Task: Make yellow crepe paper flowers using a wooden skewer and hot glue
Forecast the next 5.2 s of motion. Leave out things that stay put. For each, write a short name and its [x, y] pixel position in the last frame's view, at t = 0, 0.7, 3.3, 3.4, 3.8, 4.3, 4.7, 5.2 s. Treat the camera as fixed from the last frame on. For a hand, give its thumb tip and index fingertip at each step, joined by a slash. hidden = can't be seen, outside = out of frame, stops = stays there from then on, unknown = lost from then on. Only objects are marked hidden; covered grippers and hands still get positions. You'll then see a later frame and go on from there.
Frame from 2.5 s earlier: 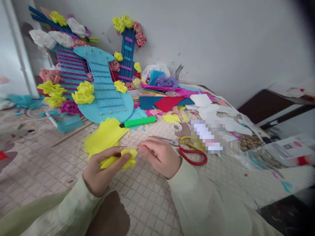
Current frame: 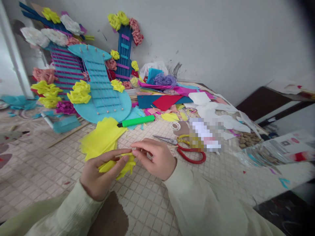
yellow crepe paper flower: [123, 165] [123, 161] [124, 151] [126, 152] [126, 149] stops
wooden skewer: [150, 149] [150, 149] [156, 151] stops
white hot glue gun: [5, 140] [5, 140] hidden hidden [107, 191] [108, 190] [108, 191] [105, 190]
right hand: [135, 152]/[130, 148] [134, 152]/[130, 149] [137, 146]/[136, 150] stops

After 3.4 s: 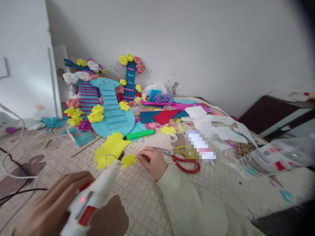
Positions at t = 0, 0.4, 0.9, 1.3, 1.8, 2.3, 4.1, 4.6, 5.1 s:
white hot glue gun: hidden [114, 192] [115, 191] [114, 192] [112, 191] [109, 191] hidden [33, 159] [33, 159]

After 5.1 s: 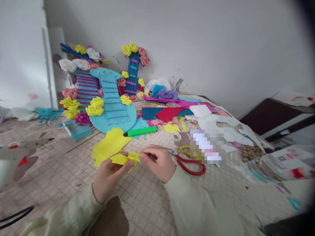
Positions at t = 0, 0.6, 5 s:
yellow crepe paper flower: [127, 159] [124, 164] [113, 160]
wooden skewer: [155, 158] [149, 162] [142, 165]
left hand: [134, 161]/[131, 157] [130, 166]/[126, 160] [124, 160]/[124, 159]

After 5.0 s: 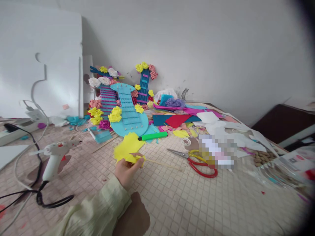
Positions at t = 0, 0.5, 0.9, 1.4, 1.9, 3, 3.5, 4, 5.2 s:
yellow crepe paper flower: [134, 159] [134, 159] [132, 157] [134, 159] [134, 160] [133, 158] [130, 154] [144, 164] [150, 175]
wooden skewer: [158, 164] [157, 164] [154, 160] [155, 163] [152, 164] [151, 161] [166, 153] [156, 156] [159, 167]
green and black utility knife: [154, 136] [154, 136] [154, 136] [151, 137] [153, 142] [169, 132] stops
left hand: [143, 158]/[142, 158] [143, 158]/[141, 158] [141, 157]/[140, 157] [143, 159]/[142, 158] [144, 160]/[143, 160] [142, 157]/[140, 158] [135, 152]/[134, 151] [149, 171]/[148, 167] [150, 177]/[152, 169]

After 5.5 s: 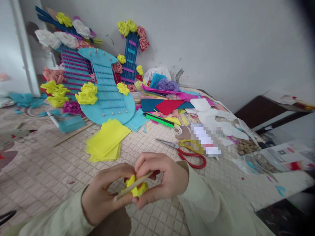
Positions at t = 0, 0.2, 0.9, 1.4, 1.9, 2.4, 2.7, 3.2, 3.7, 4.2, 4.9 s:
yellow crepe paper flower: [136, 187] [135, 180] [133, 171] [130, 175] [131, 179] [131, 177] [131, 179] [132, 178] [128, 173] [128, 175] [123, 171]
wooden skewer: [140, 181] [146, 169] [145, 160] [144, 163] [143, 169] [144, 161] [145, 160] stops
left hand: [140, 195]/[140, 184] [137, 189]/[139, 175] [132, 170]/[135, 165] [128, 169]/[130, 155] [129, 173]/[128, 167] [124, 173]/[123, 167] [129, 170]/[130, 165] [128, 174]/[131, 169] [137, 179]/[132, 175] [134, 175]/[129, 172] [129, 168]/[125, 158]
right hand: [136, 221]/[138, 190] [136, 193]/[140, 181] [133, 177]/[137, 167] [134, 176]/[134, 170] [135, 191]/[134, 175] [134, 181]/[136, 164] [134, 182]/[138, 162] [134, 179]/[136, 160] [134, 176]/[134, 160] [132, 177]/[133, 157] [141, 160]/[138, 163]

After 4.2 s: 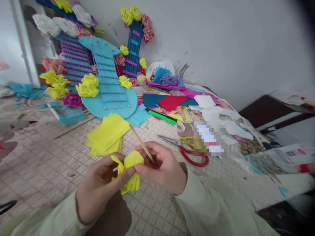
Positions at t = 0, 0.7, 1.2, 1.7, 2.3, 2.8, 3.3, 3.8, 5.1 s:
yellow crepe paper flower: [129, 170] [125, 166] [122, 168] [123, 169] [125, 170] [127, 174] [129, 173] [131, 176] [129, 172]
wooden skewer: [149, 154] [148, 154] [149, 154] [152, 157] [153, 158] [153, 159] [154, 159] [152, 163] [151, 160]
left hand: [135, 170]/[130, 167] [131, 164]/[126, 152] [128, 161]/[123, 154] [128, 162]/[125, 158] [130, 161]/[126, 158] [131, 169]/[131, 162] [133, 167]/[132, 160] [134, 169]/[135, 163] [133, 165]/[132, 158]
right hand: [134, 172]/[135, 153] [143, 156]/[140, 159] [143, 155]/[141, 158] [147, 161]/[133, 158] [146, 161]/[131, 164] [137, 165]/[135, 155] [138, 161]/[137, 155] [136, 165]/[135, 157] [136, 161]/[140, 161]

